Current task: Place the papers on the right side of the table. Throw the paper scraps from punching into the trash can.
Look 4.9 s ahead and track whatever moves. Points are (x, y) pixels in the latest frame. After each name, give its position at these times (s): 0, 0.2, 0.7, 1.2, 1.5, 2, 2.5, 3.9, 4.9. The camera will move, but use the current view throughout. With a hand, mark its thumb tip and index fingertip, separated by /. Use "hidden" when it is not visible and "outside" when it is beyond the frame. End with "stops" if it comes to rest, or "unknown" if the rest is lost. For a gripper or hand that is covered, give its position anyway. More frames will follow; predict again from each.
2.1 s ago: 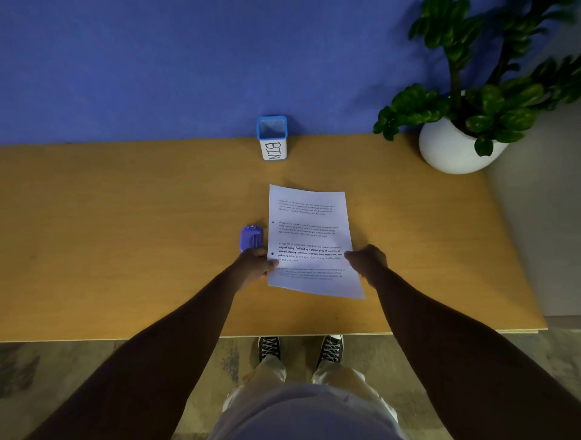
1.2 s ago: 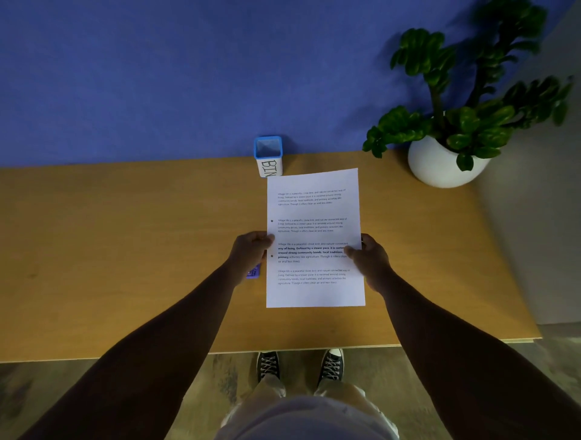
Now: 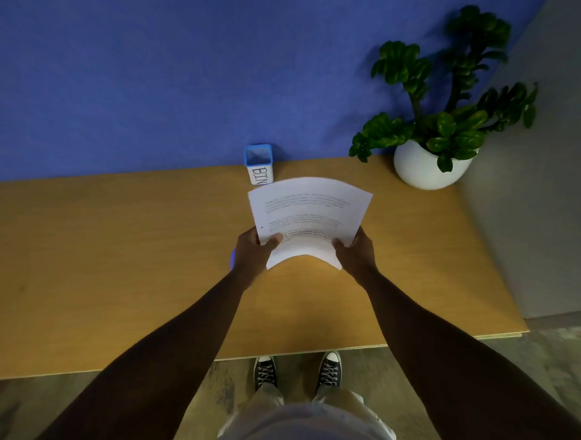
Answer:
printed white paper sheets: (308, 220) (305, 232) (306, 239) (330, 230) (346, 215) (358, 202) stops
purple hole punch: (232, 259) (232, 259) (232, 259) (232, 259) (232, 259) (232, 259) (232, 259) (232, 259) (216, 246)
left hand: (280, 236)/(277, 229) (280, 243)/(273, 239) (282, 248)/(281, 244) (301, 231)/(298, 231) (311, 215)/(314, 218) (327, 201)/(325, 201) (323, 203)/(320, 203) (236, 241)/(233, 236) (231, 252)/(232, 266)
right hand: (338, 242)/(342, 225) (343, 250)/(344, 236) (343, 248)/(345, 240) (369, 236)/(363, 230) (383, 220)/(379, 215) (399, 208)/(389, 201) (394, 212)/(394, 209) (288, 241)/(295, 228) (267, 265)/(276, 248)

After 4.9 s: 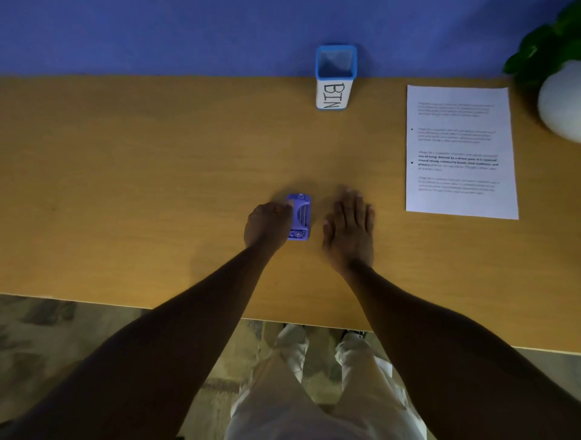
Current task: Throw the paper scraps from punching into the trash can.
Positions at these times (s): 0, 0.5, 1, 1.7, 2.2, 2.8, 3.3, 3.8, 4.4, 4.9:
purple hole punch: (298, 217) (281, 209) (218, 196) (202, 198) stops
left hand: (286, 200)/(283, 216) (269, 192)/(271, 211) (206, 180)/(208, 196) (189, 182)/(188, 205) (186, 181)/(185, 185) (257, 196)/(257, 194) (290, 228)/(290, 219) (303, 237)/(299, 229) (301, 232)/(297, 231) (297, 179)/(302, 181)
right hand: (328, 221)/(340, 201) (327, 221)/(340, 199) (328, 220)/(341, 200) (328, 220)/(342, 200) (328, 221)/(341, 203) (304, 203)/(303, 201) (303, 197)/(302, 194) (310, 200)/(305, 202) (311, 199)/(309, 198) (313, 167)/(315, 167)

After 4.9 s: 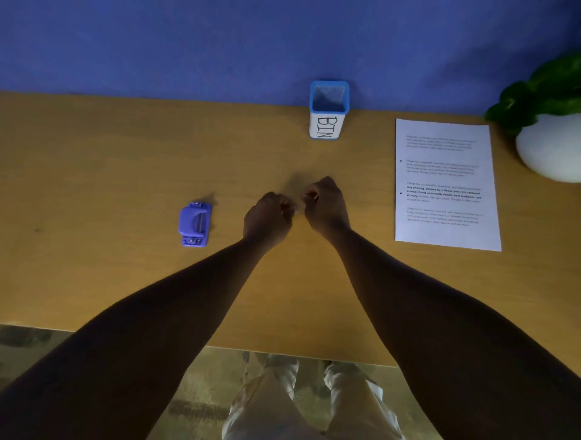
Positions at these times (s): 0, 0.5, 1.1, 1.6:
left hand: (290, 206)/(295, 208) (317, 105)/(313, 106) (324, 86)/(324, 89) (326, 87)/(323, 95)
right hand: (306, 195)/(308, 195) (335, 104)/(333, 106) (340, 90)/(335, 93) (343, 89)/(343, 89)

